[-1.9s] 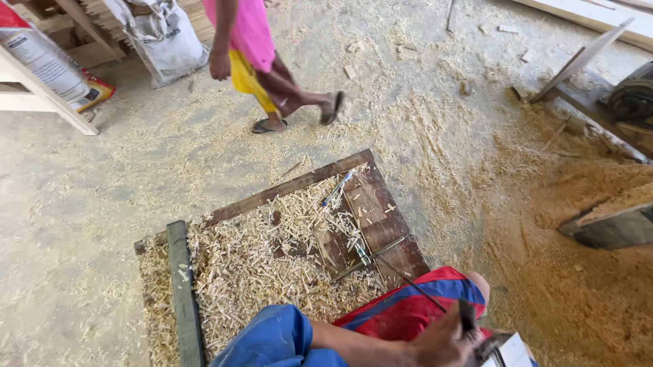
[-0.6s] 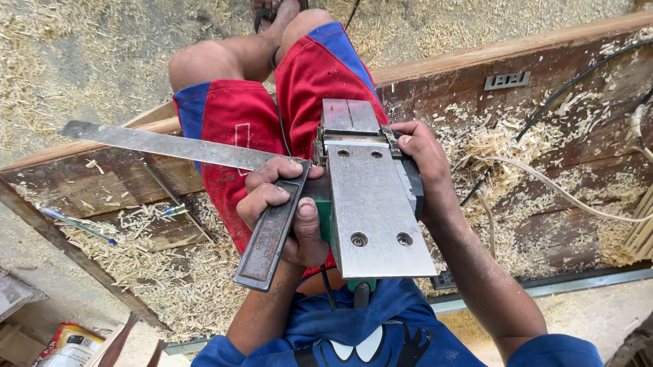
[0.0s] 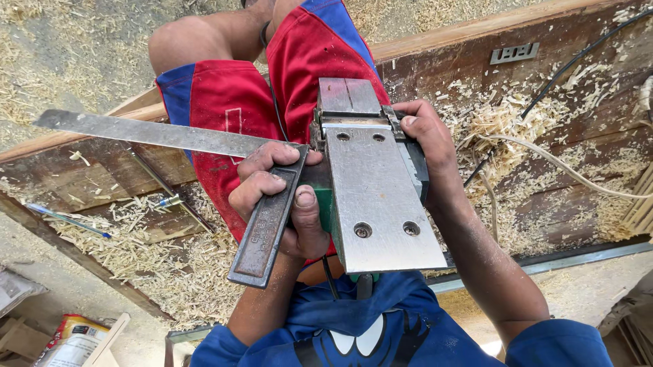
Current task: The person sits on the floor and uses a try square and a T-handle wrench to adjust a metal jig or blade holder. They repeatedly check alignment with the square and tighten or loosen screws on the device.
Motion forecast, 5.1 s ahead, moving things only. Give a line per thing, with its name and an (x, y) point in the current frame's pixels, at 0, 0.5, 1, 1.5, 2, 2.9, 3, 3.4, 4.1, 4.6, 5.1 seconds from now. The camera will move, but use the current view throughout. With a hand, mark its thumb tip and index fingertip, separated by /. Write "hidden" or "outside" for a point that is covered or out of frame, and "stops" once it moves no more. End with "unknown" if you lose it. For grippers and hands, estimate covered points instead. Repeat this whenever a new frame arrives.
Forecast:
green electric hand planer: (366, 169) (366, 171) (366, 174) (370, 175) (371, 176) (368, 175) (361, 180) (284, 159) (294, 164) stops
metal try square with dark handle: (278, 161) (277, 164) (279, 167) (282, 169) (282, 170) (280, 170) (274, 173) (213, 195) outside outside outside
left hand: (307, 189)/(274, 178) (305, 191)/(274, 182) (308, 194)/(275, 182) (311, 195)/(279, 186) (312, 197)/(279, 186) (309, 196)/(274, 186) (302, 207)/(266, 195) (239, 209)/(214, 205) outside outside outside
right hand: (411, 121)/(391, 114) (409, 123)/(390, 115) (409, 123)/(391, 116) (410, 126)/(393, 118) (412, 125)/(394, 117) (410, 126)/(392, 118) (403, 123)/(386, 112) (324, 116)/(318, 89) (318, 108)/(319, 96) stops

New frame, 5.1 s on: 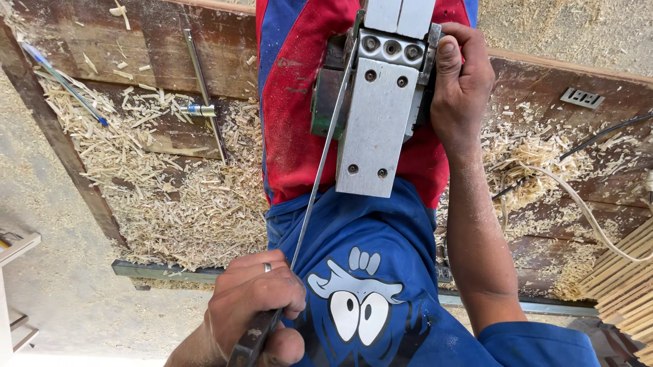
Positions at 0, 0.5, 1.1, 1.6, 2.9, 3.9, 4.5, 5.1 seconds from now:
green electric hand planer: (380, 92) (380, 89) (389, 81) (386, 85) (386, 87) (404, 65) (398, 61) (394, 65)
metal try square with dark handle: (293, 265) (265, 223) (330, 45) (328, 45) (298, 55) (367, 117) (365, 111) (374, 118)
left hand: (293, 354)/(295, 306) (302, 258)/(279, 251) (370, 52)/(347, 44) (367, 46)/(341, 47) (337, 69)/(317, 51) (378, 181)/(382, 152) (385, 172)/(387, 149) (391, 175)/(395, 149)
right hand: (445, 45)/(438, 35) (443, 48)/(441, 32) (428, 54)/(445, 29) (425, 58)/(443, 34) (442, 58)/(447, 25) (448, 47)/(456, 19) (439, 47)/(452, 10) (404, 51)/outside

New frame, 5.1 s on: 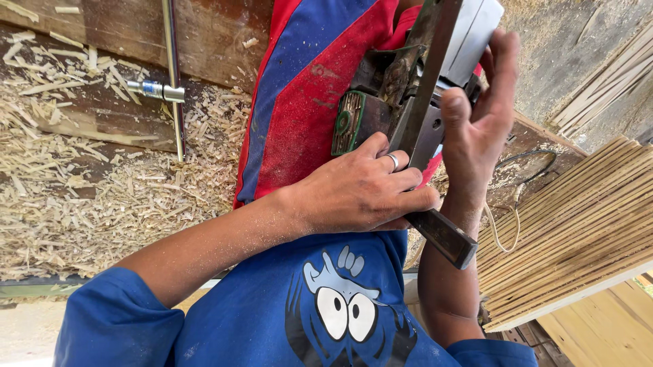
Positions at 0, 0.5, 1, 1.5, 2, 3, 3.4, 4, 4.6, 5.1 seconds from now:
green electric hand planer: (420, 102) (413, 102) (396, 79) (382, 122) (432, 161) (523, 192) (513, 201) (507, 184) (475, 193) (459, 191)
metal try square with dark handle: (403, 158) (397, 163) (390, 117) (341, 94) (445, 136) (479, 160) (503, 164) (500, 145) (445, 147) (420, 150)
black and white extension cord: (515, 199) (515, 199) (515, 199) (515, 199) (515, 199) (515, 199) (500, 198) (405, 184) (484, 242) outside
left hand: (416, 217)/(429, 197) (392, 216)/(414, 196) (389, 162)/(375, 137) (330, 128)/(312, 84) (434, 199)/(406, 149) (484, 193)/(481, 161) (510, 205)/(477, 161) (509, 191)/(460, 144) (451, 177)/(430, 143) (426, 182)/(413, 155)
right hand: (452, 104)/(504, 47) (406, 82)/(494, 26) (451, 64)/(463, 32) (435, 79)/(422, 60) (446, 134)/(424, 123) (608, 269)/(606, 248) (460, 181)/(459, 171) (384, 194)/(398, 203) (520, 235)/(505, 233) outside

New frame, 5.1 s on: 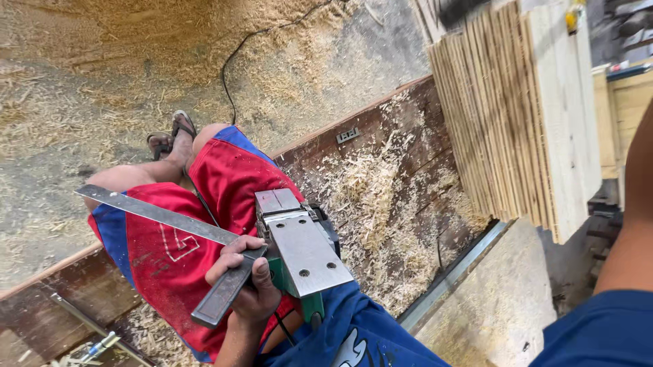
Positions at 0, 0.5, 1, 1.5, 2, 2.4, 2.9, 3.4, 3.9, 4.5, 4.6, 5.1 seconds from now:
green electric hand planer: (298, 243) (296, 242) (304, 229) (323, 229) (303, 238) (298, 233) (313, 235) (322, 234) stops
metal try square with dark handle: (240, 253) (246, 263) (257, 243) (276, 243) (261, 252) (249, 249) (269, 241) (270, 251) (270, 243) (274, 240) stops
black and white extension cord: (464, 10) outside (340, 35) (338, 61) (338, 61) (338, 61) (338, 61) hidden hidden hidden hidden hidden
left hand: (264, 261)/(240, 258) (261, 281)/(238, 281) (282, 264)/(257, 263) (303, 257)/(275, 254) (282, 264)/(255, 264) (267, 260)/(248, 265) (288, 256)/(258, 257) (293, 263)/(266, 262) (287, 254)/(260, 254) (287, 249)/(262, 249) stops
right hand: outside/(483, 12) outside (415, 21)/outside (342, 198)/(331, 198) (317, 198)/(309, 209) (317, 195)/(309, 204) (327, 195)/(320, 204) (338, 200)/(329, 208) (341, 200)/(333, 207) stops

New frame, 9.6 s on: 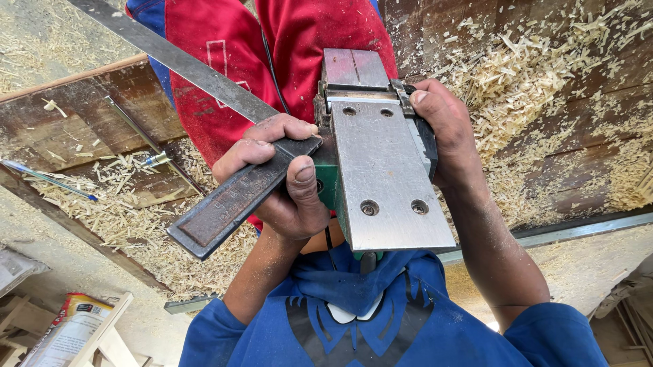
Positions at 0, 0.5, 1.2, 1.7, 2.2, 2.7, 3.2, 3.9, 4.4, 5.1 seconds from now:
green electric hand planer: (374, 145) (333, 124) (260, 101) (243, 111) (244, 114) (246, 107) (252, 104) (218, 137) (229, 134) (221, 120)
metal try square with dark handle: (286, 140) (241, 151) (131, 248) (208, 251) stops
T-handle socket wrench: (158, 151) (158, 151) (158, 151) (158, 151) (158, 151) (158, 151) (158, 151) (158, 151) (150, 158) (593, 5)
left hand: (304, 162)/(265, 151) (256, 184)/(222, 165) (160, 225)/(150, 229) (180, 202)/(169, 197) (219, 112)/(207, 104) (224, 102)/(219, 89) (220, 70)/(222, 64) (168, 187)/(120, 177) (160, 191)/(146, 179) (172, 111)/(119, 66)
right hand: (420, 96)/(404, 102) (380, 72)/(367, 55) (282, 43)/(288, 27) (277, 95)/(264, 82) (273, 92)/(256, 73) (261, 84)/(269, 70) (254, 77)/(262, 66) (196, 122)/(197, 107) (203, 110)/(220, 98) (462, 97)/(489, 26)

